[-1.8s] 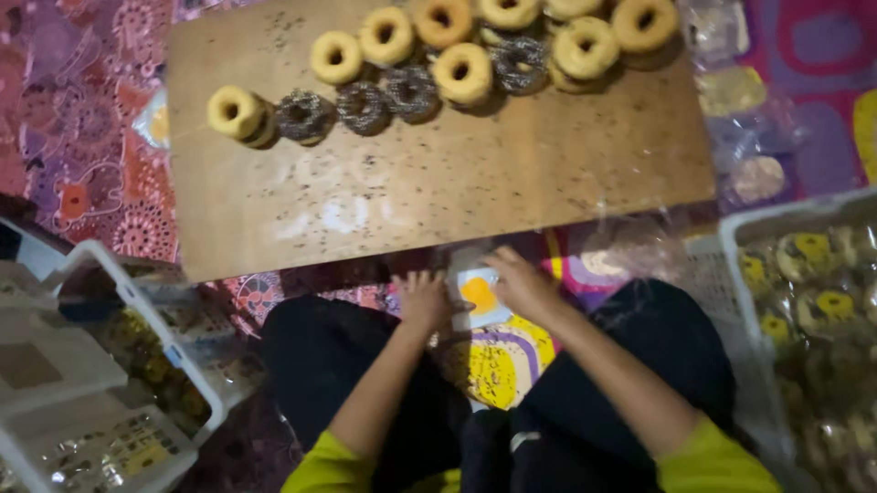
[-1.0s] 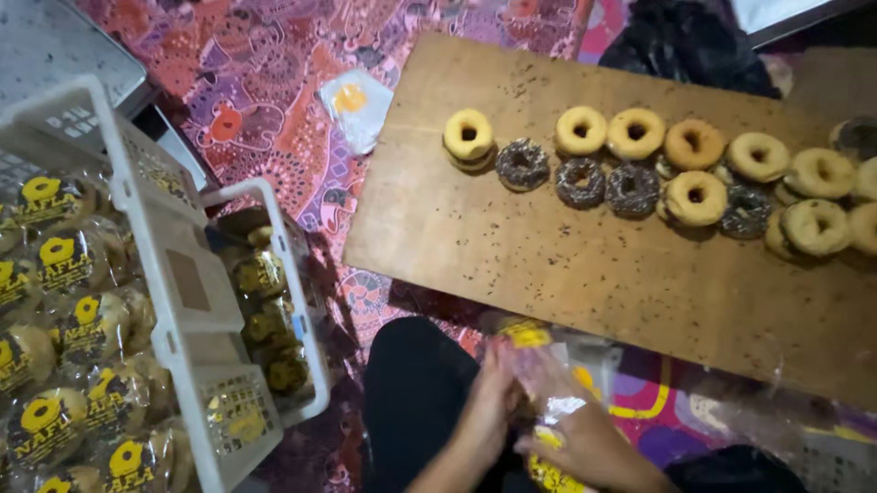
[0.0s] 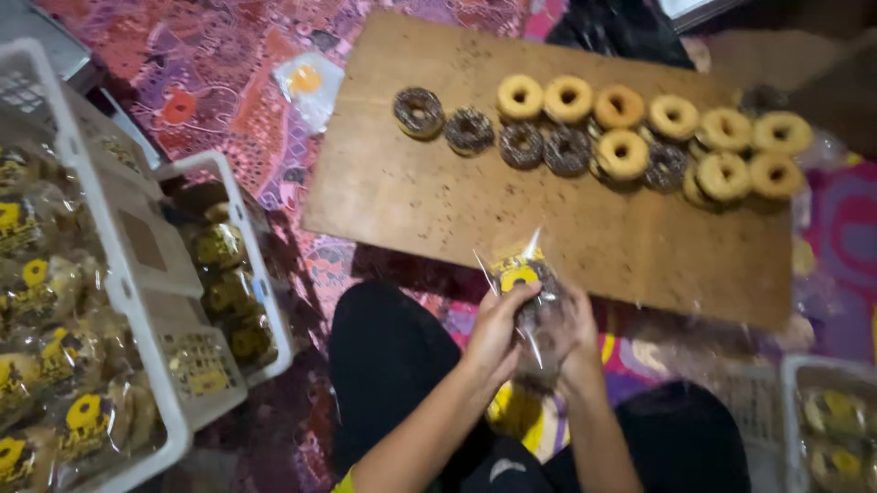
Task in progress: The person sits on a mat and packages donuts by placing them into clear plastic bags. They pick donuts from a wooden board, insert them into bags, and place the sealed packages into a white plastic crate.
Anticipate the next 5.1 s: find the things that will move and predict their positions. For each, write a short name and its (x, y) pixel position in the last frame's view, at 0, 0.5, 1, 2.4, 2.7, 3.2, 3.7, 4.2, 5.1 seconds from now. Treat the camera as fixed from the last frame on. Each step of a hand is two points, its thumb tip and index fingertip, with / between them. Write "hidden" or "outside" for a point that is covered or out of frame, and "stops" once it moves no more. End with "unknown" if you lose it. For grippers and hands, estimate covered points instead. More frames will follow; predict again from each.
donut with golden underside: (544, 326) (610, 439) (560, 486) hidden hidden hidden hidden hidden hidden
clear bag with yellow logo: (528, 299) (614, 433) (563, 491) hidden hidden hidden hidden hidden hidden
chocolate sprinkle donut: (469, 131) (469, 131) (469, 131) (469, 131) (469, 131) (469, 131) (491, 256) (535, 293) (597, 457)
clear bag with yellow logo: hidden hidden hidden (535, 346) (529, 357) (370, 268) (446, 235) (544, 301) (615, 471)
left hand: (527, 283)/(526, 268) (606, 397)/(612, 390) (559, 423)/(589, 424) (523, 352)/(509, 316) (509, 361)/(498, 322) (348, 251)/(374, 242) (423, 229)/(442, 217) (547, 296)/(537, 277) (597, 442)/(610, 437)
right hand: (552, 327)/(572, 286) (645, 412)/(640, 380) (555, 466)/(551, 447) (578, 339)/(589, 342) (504, 327)/(503, 303) (470, 212)/(465, 152) (494, 297)/(539, 211) (576, 353)/(626, 319) (641, 476)/(644, 449)

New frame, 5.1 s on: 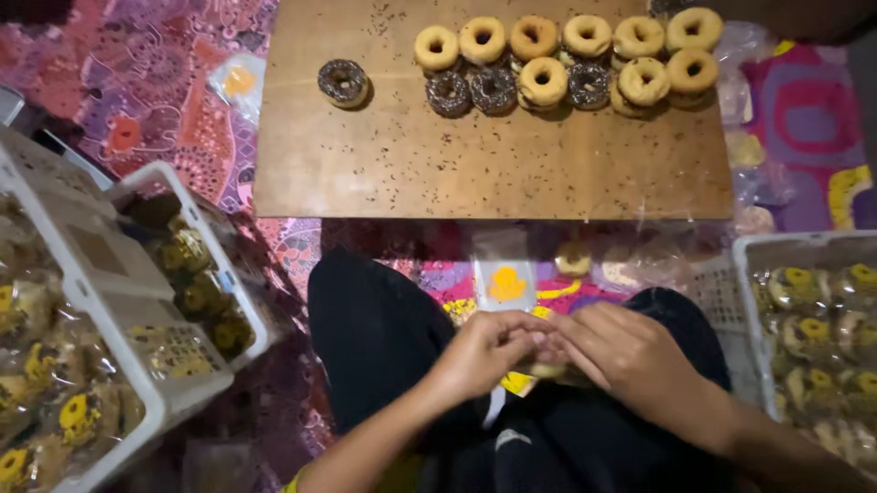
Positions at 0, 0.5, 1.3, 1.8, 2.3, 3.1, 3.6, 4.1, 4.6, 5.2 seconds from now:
chocolate sprinkle donut: (544, 356) (518, 400) (496, 301) hidden hidden hidden hidden hidden hidden hidden
clear bag with yellow logo: (541, 351) (515, 397) (493, 299) hidden hidden hidden hidden hidden hidden hidden
chocolate sprinkle donut: (343, 84) (343, 84) (343, 84) (343, 84) (343, 84) (447, 229) (559, 363) (563, 400) (472, 384) (454, 303)
clear bag with yellow logo: (504, 278) (504, 278) (504, 278) (505, 298) (321, 255) (438, 223) (560, 359) (579, 390) (470, 380) (456, 305)
left hand: (535, 339)/(550, 334) (532, 384)/(545, 379) (458, 338)/(452, 316) (485, 307)/(470, 270) (294, 244)/(318, 233) (453, 214)/(458, 209) (545, 333)/(557, 336) (551, 376)/(563, 365) (442, 328)/(452, 324) (426, 319)/(430, 313)
right hand: (575, 358)/(573, 332) (540, 371)/(525, 341) (521, 300)/(520, 285) (473, 275)/(470, 249) (363, 166)/(375, 133) (479, 256)/(508, 180) (587, 330)/(591, 315) (596, 353)/(604, 340) (501, 336)/(490, 342) (506, 321)/(510, 298)

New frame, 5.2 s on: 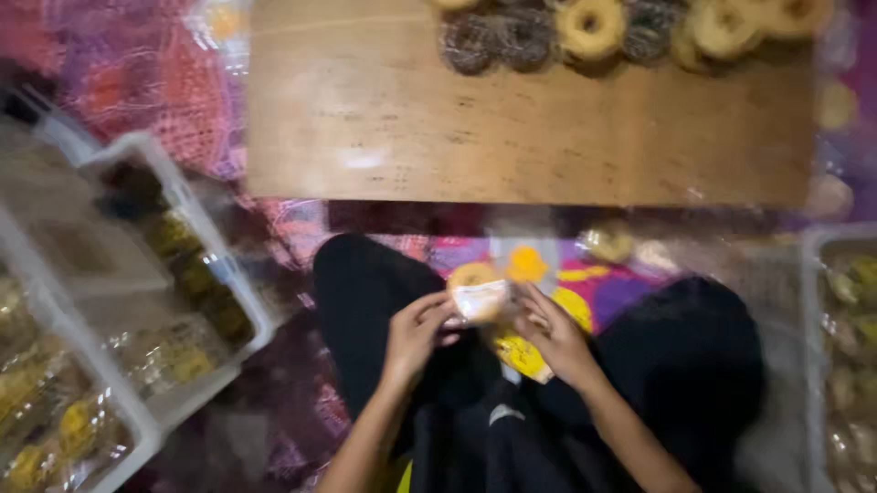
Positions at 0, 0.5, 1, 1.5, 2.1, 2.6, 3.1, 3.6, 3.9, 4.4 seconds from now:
chocolate sprinkle donut: (478, 292) (602, 253) (620, 393) (815, 490) hidden hidden hidden hidden hidden hidden
clear bag with yellow logo: (480, 294) (607, 252) (632, 403) (820, 492) hidden hidden hidden hidden hidden hidden
chocolate donut with pale underside: (724, 25) (724, 25) (724, 25) (724, 25) (724, 25) (724, 25) (724, 25) (724, 25) (748, 34) (585, 264)
clear bag with yellow logo: (526, 257) (526, 257) (526, 257) (526, 257) (526, 257) (526, 257) (526, 257) (533, 258) (486, 219) (582, 216)
left hand: (447, 309)/(451, 300) (612, 244)/(604, 252) (591, 355)/(614, 372) (656, 394)/(659, 408) (554, 312)/(557, 321) (486, 300)/(492, 306) (504, 255)/(491, 241) (521, 251)/(495, 225) (457, 203)/(483, 201) (568, 177)/(584, 171)
right hand: (534, 315)/(540, 287) (637, 264)/(633, 259) (686, 459)/(664, 432) (808, 486)/(823, 472) outside (846, 487)/outside (636, 301)/(637, 282) (530, 266)/(531, 253) (708, 99)/(725, 70) (626, 263)/(593, 245)

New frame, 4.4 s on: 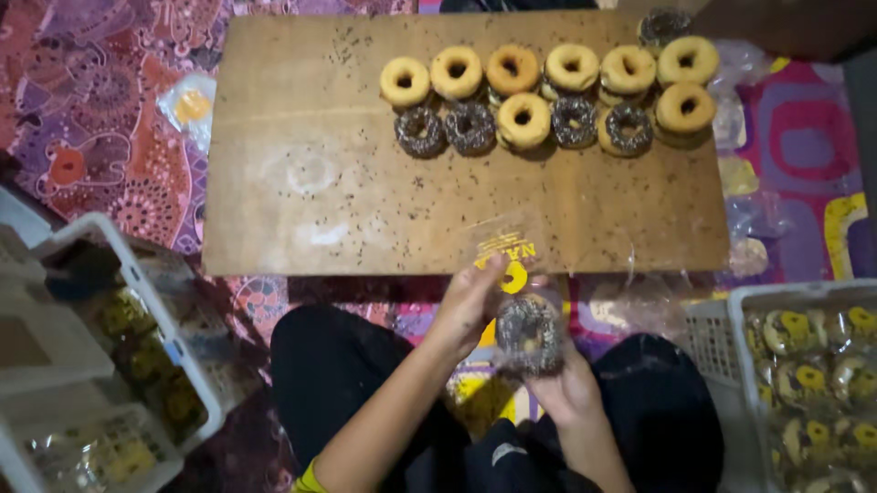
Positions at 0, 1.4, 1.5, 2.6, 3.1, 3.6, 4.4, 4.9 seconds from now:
chocolate donut with pale underside: (529, 333) (517, 458) (478, 481) hidden hidden hidden hidden hidden
clear bag with yellow logo: (518, 290) (502, 471) outside hidden hidden hidden hidden hidden
chocolate donut with golden underside: (523, 119) (523, 119) (523, 119) (523, 119) (523, 119) (507, 326) (524, 452) outside
clear bag with yellow logo: (489, 334) (489, 334) (489, 334) (497, 347) (353, 289) (491, 289) (526, 426) (478, 485)
left hand: (499, 257)/(516, 250) (490, 449)/(518, 434) (453, 416)/(473, 406) (473, 338)/(465, 300) (354, 288)/(372, 274) (450, 237)/(473, 236) (510, 408)/(529, 399) (465, 441)/(497, 441)
right hand: (563, 332)/(533, 315) outside/(497, 477) (476, 451)/(474, 436) (472, 314)/(467, 293) (501, 260)/(501, 243) (546, 306)/(515, 287) (556, 425)/(547, 398) (482, 488)/(477, 462)

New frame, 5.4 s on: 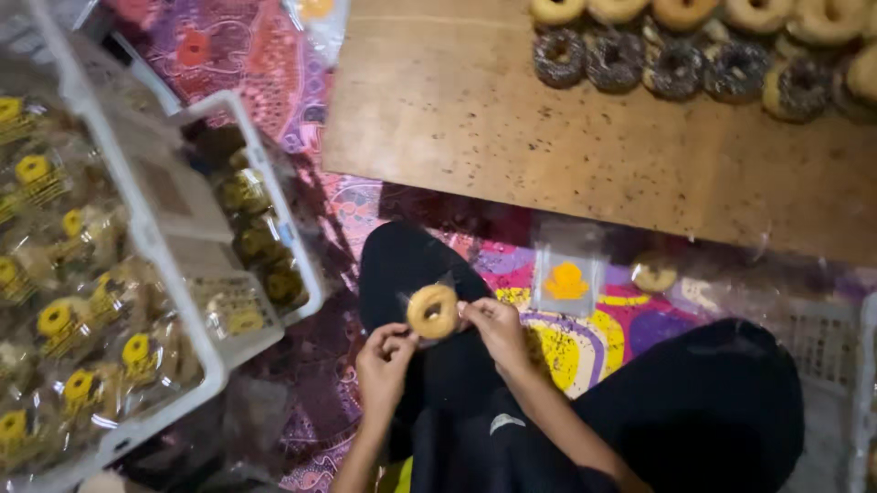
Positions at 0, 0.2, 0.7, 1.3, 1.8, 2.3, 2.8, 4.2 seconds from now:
chocolate donut with golden underside: (433, 311) (503, 303) hidden hidden hidden hidden hidden hidden
clear bag with yellow logo: (433, 311) (504, 301) hidden hidden hidden hidden hidden hidden
chocolate donut with browned underside: (866, 74) (866, 74) (866, 74) (847, 41) (648, 278) (672, 320) hidden (656, 389)
clear bag with yellow logo: (566, 278) (566, 278) (566, 271) (543, 212) (663, 234) (688, 319) (646, 465) (698, 403)
left hand: (413, 331)/(411, 323) (466, 341)/(459, 313) (537, 272)/(528, 230) (504, 191)/(525, 192) (656, 215)/(664, 206) (654, 285)/(660, 268) (636, 365)/(649, 363) (638, 347)/(645, 373)
right hand: (463, 306)/(462, 307) (536, 285)/(543, 273) (538, 233)/(535, 207) (786, 64)/outside (690, 284)/(649, 262) (707, 294)/(702, 277) (655, 373)/(651, 347) (688, 451)/(704, 408)

